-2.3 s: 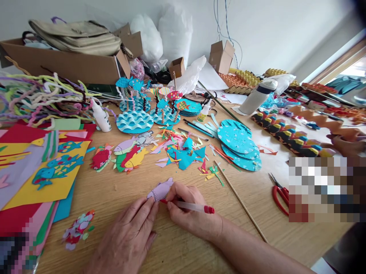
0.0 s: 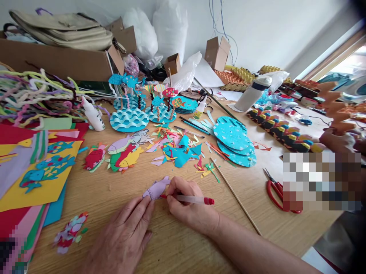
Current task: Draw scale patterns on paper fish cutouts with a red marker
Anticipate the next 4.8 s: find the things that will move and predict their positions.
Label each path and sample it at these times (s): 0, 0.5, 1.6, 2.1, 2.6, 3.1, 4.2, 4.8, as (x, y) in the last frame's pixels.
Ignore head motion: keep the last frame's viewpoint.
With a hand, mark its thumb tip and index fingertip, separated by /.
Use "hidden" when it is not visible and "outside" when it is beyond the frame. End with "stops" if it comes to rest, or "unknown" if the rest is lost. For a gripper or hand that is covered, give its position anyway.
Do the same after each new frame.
red marker pen with translucent barrel: (188, 199) (186, 200) (188, 197) (186, 198) (187, 197) (189, 195) (182, 205) (183, 207)

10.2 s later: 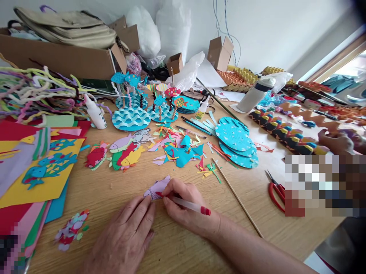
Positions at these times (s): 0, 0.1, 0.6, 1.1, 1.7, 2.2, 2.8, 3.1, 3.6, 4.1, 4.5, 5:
red marker pen with translucent barrel: (184, 203) (182, 203) (178, 200) (178, 199) (178, 199) (179, 198) (180, 198) (179, 199) (180, 198) (183, 196) stops
right hand: (167, 200)/(166, 200) (164, 201)/(163, 201) (162, 196)/(157, 195) (162, 195)/(158, 196) (161, 195)/(157, 195) (164, 193)/(159, 194) (165, 193)/(160, 193) (164, 193)/(159, 194) (167, 193)/(161, 192) stops

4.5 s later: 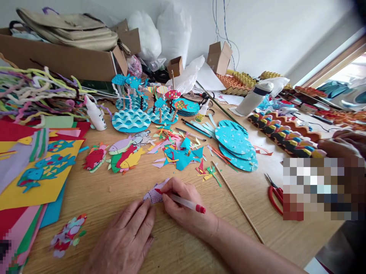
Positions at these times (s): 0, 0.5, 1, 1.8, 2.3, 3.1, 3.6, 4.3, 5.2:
red marker pen with translucent barrel: (181, 200) (181, 198) (183, 198) (183, 197) (184, 196) (185, 196) stops
right hand: (166, 196)/(161, 195) (168, 194)/(163, 193) (168, 194)/(165, 194) (168, 193)/(164, 192) (170, 194)/(166, 192) (170, 192)/(167, 192) stops

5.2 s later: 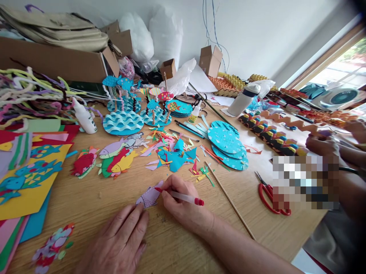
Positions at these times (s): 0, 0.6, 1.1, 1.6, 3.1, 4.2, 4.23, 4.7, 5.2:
red marker pen with translucent barrel: (180, 196) (180, 195) (182, 195) (181, 195) (175, 208) stops
right hand: (165, 194)/(162, 195) (167, 192)/(164, 192) (167, 192)/(165, 193) (167, 193)/(164, 193) (158, 204)/(153, 206) stops

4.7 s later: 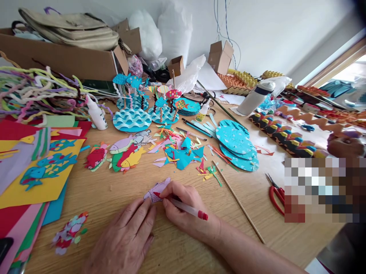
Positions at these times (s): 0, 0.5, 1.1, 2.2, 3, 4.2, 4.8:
red marker pen with translucent barrel: (181, 205) (181, 206) (183, 206) (185, 205) (185, 206) (187, 206) (188, 202)
right hand: (166, 202)/(162, 202) (167, 201)/(162, 202) (168, 202)/(164, 202) (170, 202)/(166, 204) (171, 202)/(167, 203) (174, 203)/(169, 204) (172, 201)/(170, 202)

